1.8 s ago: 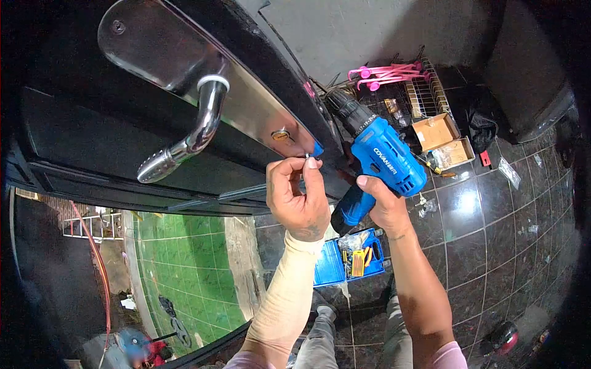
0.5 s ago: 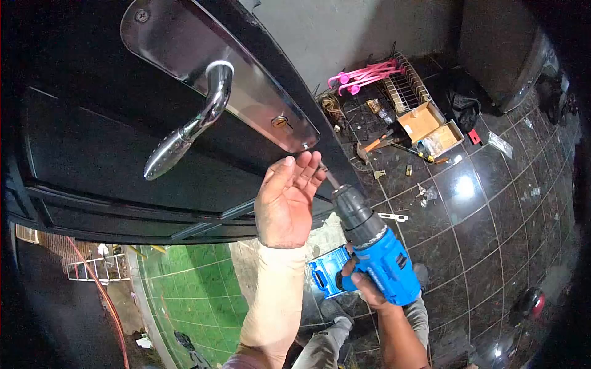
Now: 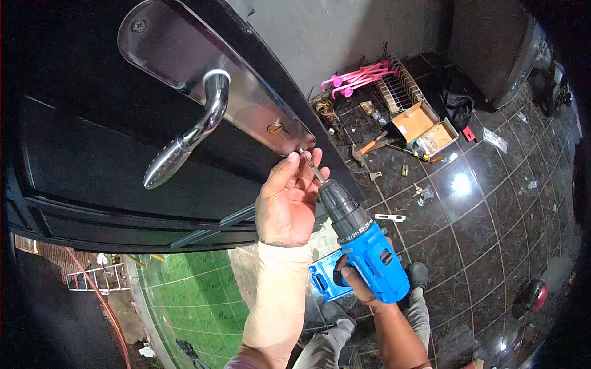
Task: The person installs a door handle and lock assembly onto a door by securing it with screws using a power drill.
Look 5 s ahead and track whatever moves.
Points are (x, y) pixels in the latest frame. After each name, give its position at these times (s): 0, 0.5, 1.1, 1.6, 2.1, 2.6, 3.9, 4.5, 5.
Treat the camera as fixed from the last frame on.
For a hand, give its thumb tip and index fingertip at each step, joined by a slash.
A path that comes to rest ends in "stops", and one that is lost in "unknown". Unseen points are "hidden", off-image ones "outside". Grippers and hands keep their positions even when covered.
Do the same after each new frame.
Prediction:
blue cordless drill: (368, 255) (364, 253) (357, 249) (355, 247) (376, 256) (368, 257) (392, 283) (379, 287) (333, 265)
small silver screw: (301, 151) (301, 150) (300, 146) (299, 143) (297, 137) (299, 152) (331, 176) (338, 177) (321, 164)
left hand: (292, 156)/(297, 149) (294, 156)/(298, 150) (292, 150)/(299, 144) (290, 146)/(297, 140) (294, 139)/(293, 136) (294, 156)/(298, 150) (322, 213)/(340, 204) (290, 129)/(272, 92) (302, 143)/(283, 99)
right hand: (341, 269)/(347, 257) (339, 269)/(346, 249) (339, 261)/(354, 236) (341, 255)/(352, 234) (359, 268)/(364, 258) (351, 267)/(358, 255) (366, 310)/(367, 275) (349, 308)/(356, 279) (304, 284)/(318, 256)

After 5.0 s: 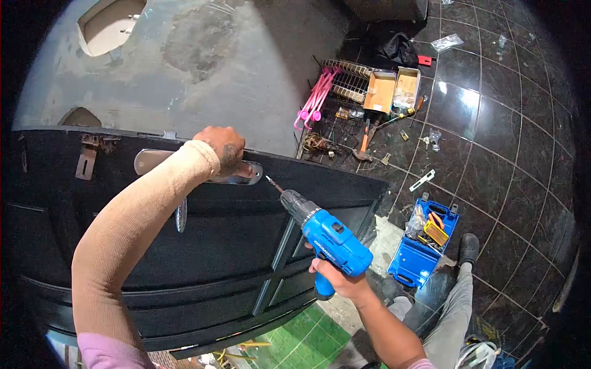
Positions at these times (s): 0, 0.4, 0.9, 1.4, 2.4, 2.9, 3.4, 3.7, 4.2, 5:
blue cordless drill: (331, 238) (324, 236) (322, 235) (322, 235) (322, 235) (320, 234) (319, 233) (313, 233) (312, 229) (307, 223)
small silver screw: (269, 179) (264, 179) (262, 180) (263, 180) (264, 181) (262, 179) (263, 178) (261, 177) (262, 174) (259, 169)
left hand: (249, 175)/(227, 161) (253, 178)/(229, 161) (255, 178)/(232, 161) (257, 181)/(234, 164) (258, 182)/(233, 164) (258, 181)/(233, 164) (259, 183)/(235, 165) (257, 182)/(236, 165) (256, 180)/(233, 164) (255, 176)/(230, 163)
right hand: (315, 263)/(316, 238) (309, 262)/(316, 246) (306, 264)/(313, 245) (307, 264)/(314, 246) (306, 263)/(314, 246) (306, 261)/(315, 242) (304, 263)/(315, 244) (300, 259)/(312, 240) (300, 254)/(311, 233) (303, 248)/(309, 223)

